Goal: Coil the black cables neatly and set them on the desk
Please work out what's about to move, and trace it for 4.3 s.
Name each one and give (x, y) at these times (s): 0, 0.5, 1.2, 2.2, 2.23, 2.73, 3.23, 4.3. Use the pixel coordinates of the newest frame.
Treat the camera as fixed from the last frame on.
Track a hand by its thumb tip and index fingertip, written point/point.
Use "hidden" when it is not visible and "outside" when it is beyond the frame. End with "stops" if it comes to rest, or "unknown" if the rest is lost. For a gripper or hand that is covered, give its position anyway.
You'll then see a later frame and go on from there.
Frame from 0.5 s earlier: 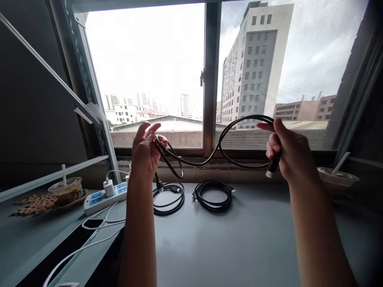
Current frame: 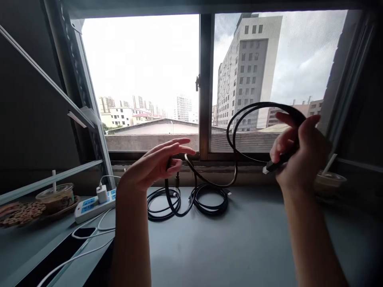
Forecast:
black HDMI cable: (230, 155) (208, 168) (207, 147) (208, 160) (209, 161) (202, 168) (201, 166) (228, 166)
left hand: (180, 144)/(189, 139) (207, 134)/(217, 149) (167, 134)/(172, 140) (209, 151)/(203, 144) (208, 150)/(204, 144) (204, 145)/(206, 158) (197, 136)/(201, 148) (205, 160)/(198, 171)
right hand: (314, 115)/(275, 124) (210, 175)/(199, 182) (263, 132)/(251, 132) (225, 148)/(219, 147) (223, 150)/(217, 148) (233, 154)/(233, 142) (244, 145)/(241, 142) (267, 134)/(266, 130)

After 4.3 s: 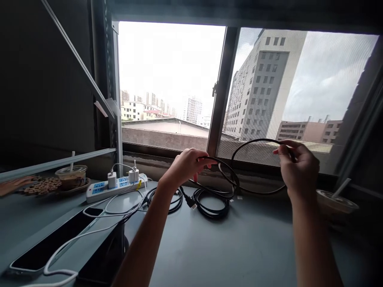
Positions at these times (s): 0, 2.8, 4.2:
black HDMI cable: (236, 171) (211, 173) (242, 192)
left hand: (216, 163)/(208, 172) (184, 125)/(180, 145) (236, 191)/(220, 198)

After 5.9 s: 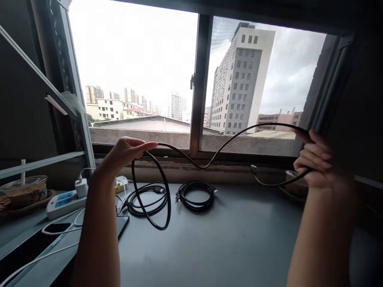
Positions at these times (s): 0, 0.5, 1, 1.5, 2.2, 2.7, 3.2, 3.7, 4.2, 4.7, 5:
black HDMI cable: (206, 163) (201, 176) (190, 176) (189, 202) (217, 173) (211, 169) (216, 164) (219, 156) (209, 143) (211, 150) (213, 153)
right hand: (311, 137)/(296, 133) (272, 146)/(267, 150) (264, 134)/(253, 137) (203, 153)/(184, 176) (228, 147)/(226, 150) (220, 151)/(218, 150) (222, 153)/(215, 141) (231, 145)/(227, 124) (223, 139)/(240, 114) (228, 138)/(234, 118) (235, 136)/(231, 122)

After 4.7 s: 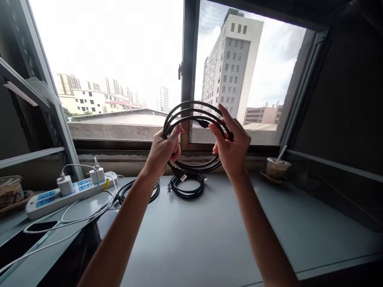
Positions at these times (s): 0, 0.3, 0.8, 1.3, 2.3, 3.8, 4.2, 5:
black HDMI cable: (197, 139) (199, 142) (192, 154) (181, 150) (187, 159) (193, 164) (201, 165) (195, 173)
left hand: (183, 126)/(183, 135) (186, 125)/(185, 140) (177, 128)/(181, 139) (182, 124)/(179, 147) (179, 127)/(177, 145) (185, 147)/(186, 147) (189, 146)/(187, 146) (187, 173)/(178, 161)
right hand: (213, 127)/(218, 108) (219, 125)/(216, 112) (213, 130)/(207, 121) (204, 131)/(199, 131) (195, 141)/(192, 132) (202, 145)/(200, 136) (205, 144)/(202, 138) (203, 155)/(201, 153)

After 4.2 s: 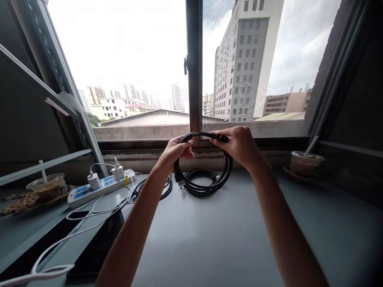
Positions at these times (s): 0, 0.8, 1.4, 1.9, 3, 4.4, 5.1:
black HDMI cable: (204, 163) (204, 170) (201, 177) stops
left hand: (196, 142)/(194, 143) (197, 169)/(189, 157) (189, 176)/(189, 167) (188, 176)/(187, 171) (214, 197)/(200, 169) (180, 162)/(173, 166) (243, 218)/(238, 207)
right hand: (212, 140)/(209, 133) (213, 151)/(212, 149) (206, 166)/(206, 162) (205, 169)/(206, 166) (208, 169)/(207, 168) (218, 178)/(222, 178) (221, 173)/(224, 174)

